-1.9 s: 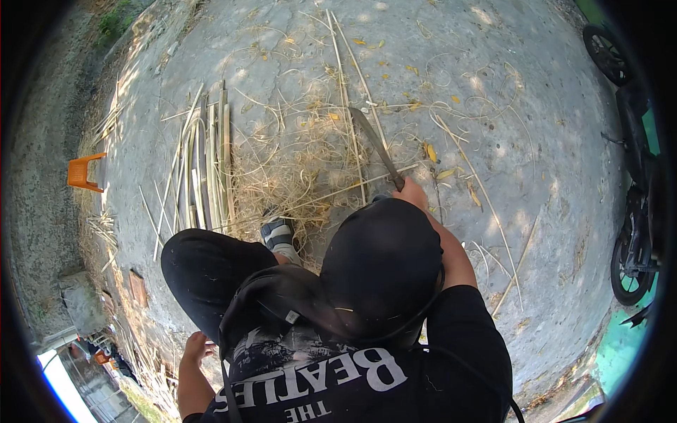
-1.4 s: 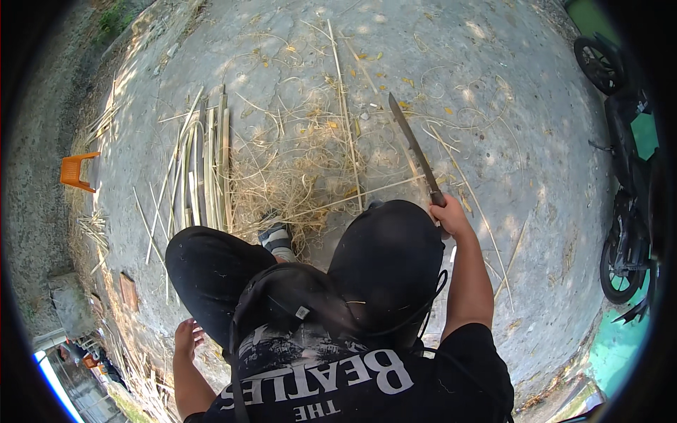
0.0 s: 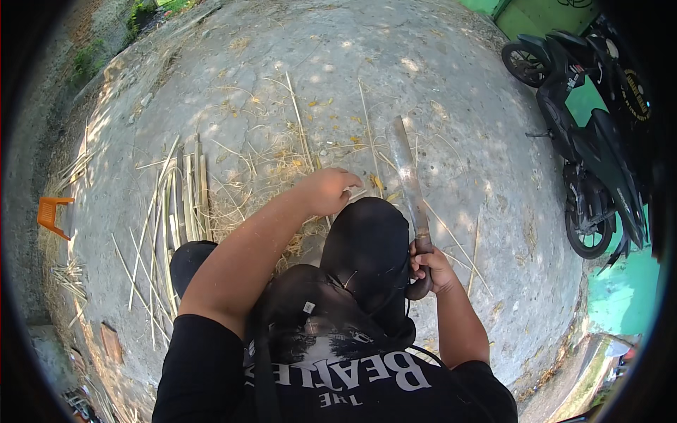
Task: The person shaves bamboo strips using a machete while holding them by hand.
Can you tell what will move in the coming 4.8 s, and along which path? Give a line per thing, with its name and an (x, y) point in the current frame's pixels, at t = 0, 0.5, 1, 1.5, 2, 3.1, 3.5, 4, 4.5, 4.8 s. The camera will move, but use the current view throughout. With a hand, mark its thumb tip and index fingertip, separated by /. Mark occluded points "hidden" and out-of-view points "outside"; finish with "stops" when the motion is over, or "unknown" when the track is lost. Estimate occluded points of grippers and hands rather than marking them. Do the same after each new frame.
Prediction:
machete: (413, 201) (404, 198) (373, 202) (356, 179) (375, 184) (383, 89) (298, 41) (205, 178) (227, 143) (205, 218)
long thin bamboo strip: (371, 143) (371, 143) (371, 143) (367, 146) (368, 146) (274, 196) (186, 209) (187, 206) (202, 209) (203, 212)
left hand: (343, 198)/(357, 187) (209, 226)/(211, 215) (138, 305)/(135, 299) (166, 337)/(166, 335) (183, 358)/(183, 358) (192, 203)/(189, 191) (188, 306)/(191, 316) (194, 301)/(198, 310) stops
right hand: (419, 258)/(416, 253) (398, 238)/(405, 236) (371, 245)/(380, 246) (366, 220)/(372, 219) (383, 225)/(389, 221) (449, 173)/(450, 159) (365, 94)/(376, 86) (271, 186)/(268, 178) (281, 175)/(279, 169) (270, 193)/(269, 185)

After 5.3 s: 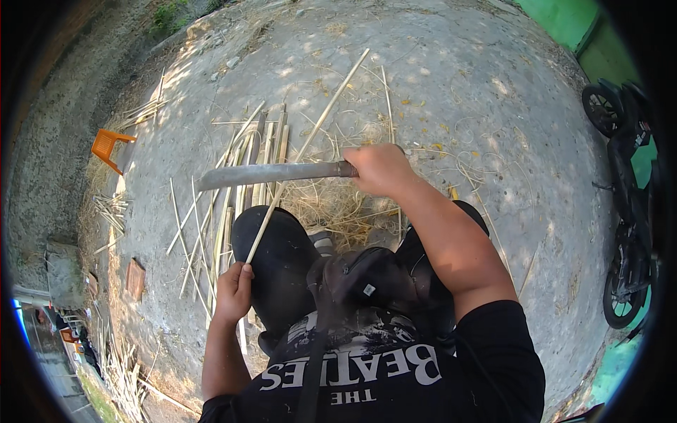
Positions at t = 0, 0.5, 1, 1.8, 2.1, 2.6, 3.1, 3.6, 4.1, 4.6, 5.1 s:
machete: (288, 171) (284, 160) (278, 171) (292, 122) (268, 164) (294, 110) (307, 103) (312, 99) (299, 126) (300, 123) (299, 138)
long thin bamboo strip: (299, 154) (317, 152) (319, 148) (297, 118) (318, 123) (322, 131) (314, 130) (317, 143) (303, 141) (308, 156) (305, 156)
left hand: (248, 267)/(251, 278) (258, 271)/(261, 286) (257, 272)/(259, 288) (255, 245)/(261, 264) (272, 249)/(276, 269) (269, 261)/(274, 279) (259, 269)/(262, 287) (252, 282)/(256, 300) (248, 286)/(255, 299) (241, 296)/(241, 312) (235, 298)/(235, 316)
right hand: (361, 172)/(360, 163) (364, 159)/(365, 151) (362, 162)/(364, 152) (368, 152)/(369, 144) (357, 162)/(358, 151) (370, 148)/(371, 137) (380, 138)/(383, 127) (386, 134)/(390, 125) (378, 143)/(381, 132) (381, 141)/(382, 131) (385, 140)/(385, 130)

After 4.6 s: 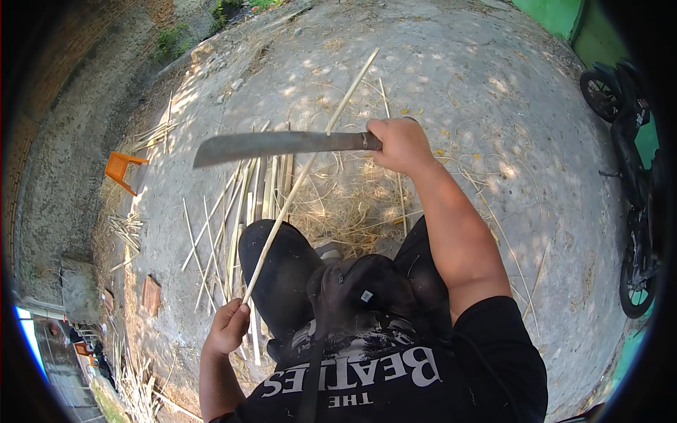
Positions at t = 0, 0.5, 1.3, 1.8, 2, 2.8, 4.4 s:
machete: (294, 142) (294, 155) (319, 94) (338, 82) (299, 135) (307, 136) (432, 71)
long thin bamboo strip: (305, 171) (302, 172) (298, 174) (293, 179) (297, 175) (290, 184) (258, 152)
left hand: (247, 304)/(248, 319) (242, 306)/(242, 323) (235, 312)/(235, 329) (222, 315)/(224, 334) (231, 309)/(233, 327) (216, 322)/(218, 338) (210, 299)/(214, 314)
right hand: (371, 152)/(371, 142) (375, 151)/(374, 141) (391, 138)/(391, 129) (399, 131)/(400, 124) (378, 149)/(378, 140) (385, 140)/(388, 134) (419, 118)/(421, 119)

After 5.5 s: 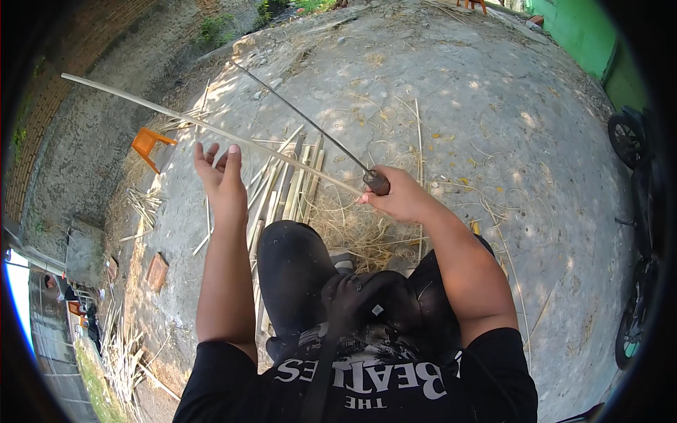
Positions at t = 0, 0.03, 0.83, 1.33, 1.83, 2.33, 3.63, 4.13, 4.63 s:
machete: (312, 124) (311, 123) (324, 127) (420, 94) (303, 175) (329, 139) (310, 196) (374, 105) (426, 81)
long thin bamboo strip: (217, 130) (218, 131) (311, 220) (278, 185) (324, 159) (329, 171) (307, 212) (303, 180) (314, 147)
left hand: (224, 147)/(202, 143) (214, 150)/(183, 151) (230, 232)/(237, 217) (235, 258)/(228, 266) (300, 234)/(282, 239) (309, 241)/(288, 246) (272, 266)/(254, 279) (241, 263)/(238, 281) (263, 246)/(266, 258)
right hand: (363, 198)/(368, 186) (366, 197)/(370, 185) (388, 218)/(388, 205) (424, 147)/(433, 146) (375, 193)/(375, 182) (391, 176)/(392, 169) (378, 193)/(376, 187) (416, 159)/(418, 155) (438, 143)/(441, 142)

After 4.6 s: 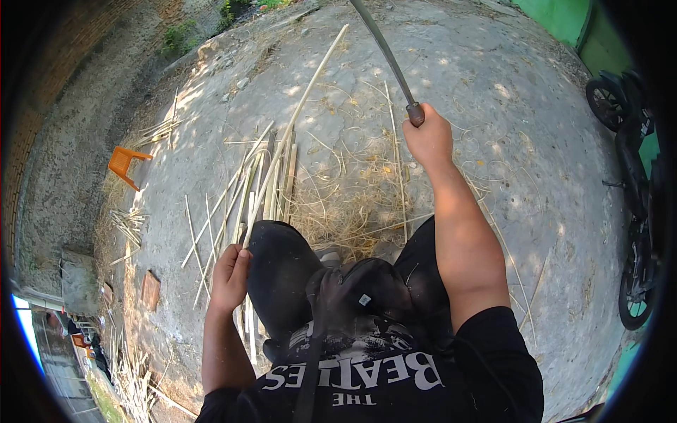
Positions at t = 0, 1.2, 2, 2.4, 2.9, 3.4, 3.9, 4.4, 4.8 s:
machete: (391, 61) (314, 96) (293, 143) (286, 154) (279, 211) (285, 136) (392, 64) (402, 61) (271, 175)
long thin bamboo strip: (282, 143) (311, 157) (308, 157) (308, 171) (305, 168) (299, 164) (295, 146) (290, 147) (311, 138)
left hand: (244, 250)/(249, 262) (278, 239)/(276, 246) (277, 232)/(277, 238) (268, 252)/(268, 257) (262, 254)/(262, 259) (250, 262)/(251, 271) (238, 278)/(243, 285) (242, 261)/(247, 270) (267, 250)/(272, 261)
right hand: (410, 123)/(414, 122) (371, 148)/(375, 141) (369, 164)/(370, 155) (361, 165)/(361, 159) (348, 188)/(344, 179) (361, 165)/(364, 157) (411, 127)/(415, 127) (406, 123)/(410, 119) (353, 175)/(352, 165)

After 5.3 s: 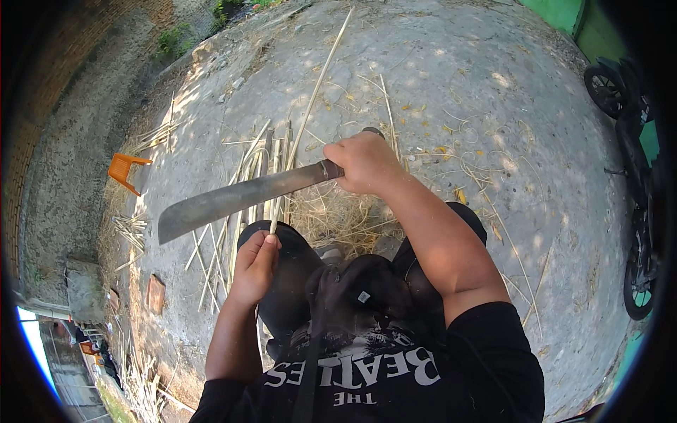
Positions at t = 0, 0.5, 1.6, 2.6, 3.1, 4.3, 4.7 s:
machete: (262, 189) (280, 140) (286, 134) (319, 93) (332, 85) (359, 55) (275, 201)
long thin bamboo strip: (303, 127) (305, 140) (291, 164) (291, 174) (287, 186) (268, 167) (292, 168)
left hand: (272, 235)/(279, 250) (271, 244)/(277, 256) (247, 275)/(252, 288) (232, 295)/(236, 304) (226, 295)/(233, 310) (226, 283)/(230, 291) (246, 270)/(246, 275)
right hand: (341, 171)/(338, 161) (361, 158)/(360, 146) (365, 150)/(367, 142) (392, 131)/(393, 126) (399, 126)/(401, 121) (392, 123)/(397, 119) (347, 176)/(346, 165)

